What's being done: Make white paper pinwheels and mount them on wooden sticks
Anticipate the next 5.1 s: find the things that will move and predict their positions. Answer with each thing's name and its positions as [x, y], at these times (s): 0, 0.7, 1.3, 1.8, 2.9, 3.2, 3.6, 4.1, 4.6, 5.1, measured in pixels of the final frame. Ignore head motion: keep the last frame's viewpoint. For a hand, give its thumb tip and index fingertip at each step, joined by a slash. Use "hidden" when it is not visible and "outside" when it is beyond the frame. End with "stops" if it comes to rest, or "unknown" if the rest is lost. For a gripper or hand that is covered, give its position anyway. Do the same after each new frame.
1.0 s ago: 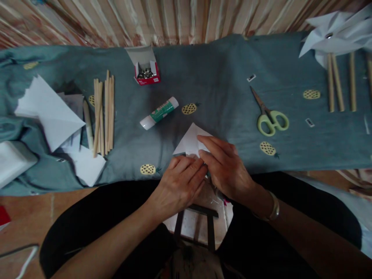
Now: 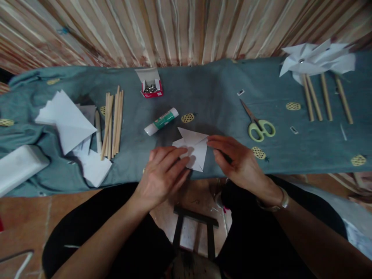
left hand: [184, 167]/[190, 159] [191, 166]/[196, 165] [193, 178]/[199, 173] [194, 180]/[198, 174] [196, 181]/[198, 173] [195, 180]/[199, 172] [196, 181]/[199, 171] [196, 180]/[199, 171] [195, 177]/[200, 169] [183, 158]/[184, 153]
right hand: [216, 152]/[205, 146] [207, 170]/[198, 162] [205, 164]/[201, 166] [201, 158]/[202, 163] [200, 155]/[201, 161] [200, 154]/[201, 160] [201, 154]/[199, 158] [198, 159]/[190, 158] [204, 154]/[191, 152] [195, 142]/[192, 129]

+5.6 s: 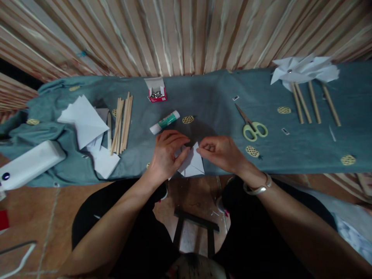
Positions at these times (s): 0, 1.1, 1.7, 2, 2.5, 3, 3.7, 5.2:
white paper pinwheel: [191, 161] [210, 156] [208, 156] stops
left hand: [189, 148]/[190, 142] [208, 174]/[212, 170] [207, 179]/[212, 173] [207, 179]/[212, 173] [208, 181]/[213, 175] [209, 181]/[214, 173] [212, 180]/[214, 173] [210, 182]/[214, 178]
right hand: [198, 149]/[200, 154] [224, 171]/[218, 172] [216, 164]/[213, 160] [216, 162]/[214, 164] [216, 161]/[216, 170] [216, 161]/[216, 170] [219, 165]/[209, 165] [217, 164]/[212, 167]

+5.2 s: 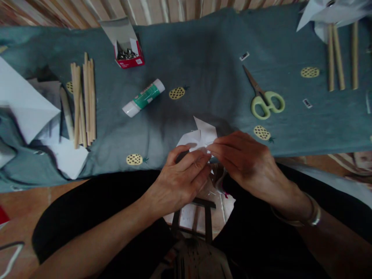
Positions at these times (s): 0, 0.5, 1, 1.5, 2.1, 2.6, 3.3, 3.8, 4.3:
white paper pinwheel: [201, 143] [201, 143] [201, 141] [202, 140] [199, 143] [200, 145] [192, 155] [212, 104] [196, 96]
left hand: [207, 175]/[212, 170] [208, 175]/[213, 168] [208, 174]/[213, 169] [209, 173]/[213, 169] [182, 143]/[183, 135] [188, 127]/[190, 121] [185, 100]/[189, 92] [205, 113]/[192, 89] [190, 99]/[177, 84]
right hand: [216, 154]/[210, 157] [216, 154]/[207, 154] [209, 154]/[205, 155] [215, 150]/[203, 147] [218, 145]/[202, 141] [205, 131]/[207, 110] [196, 134]/[192, 126] [237, 70]/[236, 66] [241, 54]/[231, 62]

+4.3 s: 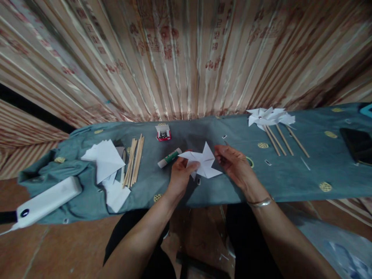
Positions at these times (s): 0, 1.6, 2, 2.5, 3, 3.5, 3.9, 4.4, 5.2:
white paper pinwheel: [203, 161] hidden [135, 139] [137, 139] [136, 140] [141, 141] [149, 143] [172, 144] [184, 150]
right hand: [219, 150]/[217, 148] [158, 134]/[160, 135] [159, 131]/[161, 133] [159, 133]/[161, 135] [159, 133]/[160, 134] [160, 131]/[159, 131] [186, 145]/[184, 147] [202, 169]/[198, 169] [202, 167]/[202, 169]

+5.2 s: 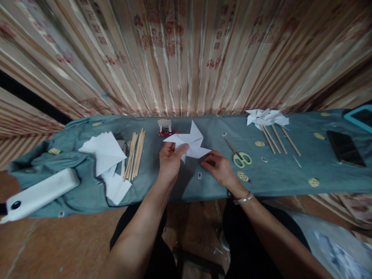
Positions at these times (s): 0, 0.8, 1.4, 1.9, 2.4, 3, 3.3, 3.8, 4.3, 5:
white paper pinwheel: [189, 143] [208, 153] [209, 156] [209, 157] [209, 157] [209, 156] [207, 154] [206, 151] [208, 153] [208, 155]
silver thumbtack: hidden [209, 162] [209, 160] [210, 160] [210, 160] [210, 159] [211, 157] [209, 154] [209, 154] hidden
left hand: [190, 144]/[184, 137] [207, 155]/[201, 145] [211, 158]/[205, 147] [210, 159]/[206, 147] [211, 160]/[206, 148] [212, 160]/[207, 148] [213, 157]/[207, 145] [212, 153]/[205, 147] [210, 153]/[205, 147] [213, 156]/[207, 154]
right hand: [203, 163]/[203, 164] [212, 163]/[211, 166] [212, 162]/[212, 164] [212, 162]/[212, 163] [213, 163]/[212, 164] [211, 160]/[212, 162] [211, 159]/[213, 161] [210, 155]/[211, 157] [218, 149]/[216, 143] [211, 157]/[210, 152]

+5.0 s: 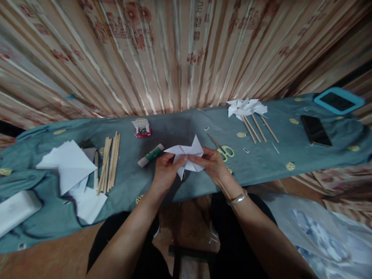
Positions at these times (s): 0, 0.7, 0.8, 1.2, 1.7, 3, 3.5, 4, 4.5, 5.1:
white paper pinwheel: [187, 156] [190, 160] [190, 160] [187, 160] [186, 161] [181, 163] [177, 162] [175, 163] [173, 165] [192, 153]
left hand: [191, 157]/[186, 155] [193, 161]/[187, 157] [193, 162]/[186, 157] [191, 162]/[184, 159] [188, 161]/[182, 157] [180, 164]/[179, 162] [177, 164]/[178, 159] [175, 165]/[176, 160] [174, 169]/[173, 163] [145, 158]/[144, 151]
right hand: [188, 158]/[188, 152] [193, 163]/[192, 157] [192, 163]/[191, 157] [189, 163]/[189, 158] [187, 163]/[186, 156] [178, 165]/[180, 159] [173, 165]/[176, 159] [172, 165]/[175, 161] [170, 168]/[172, 163] [191, 155]/[193, 150]

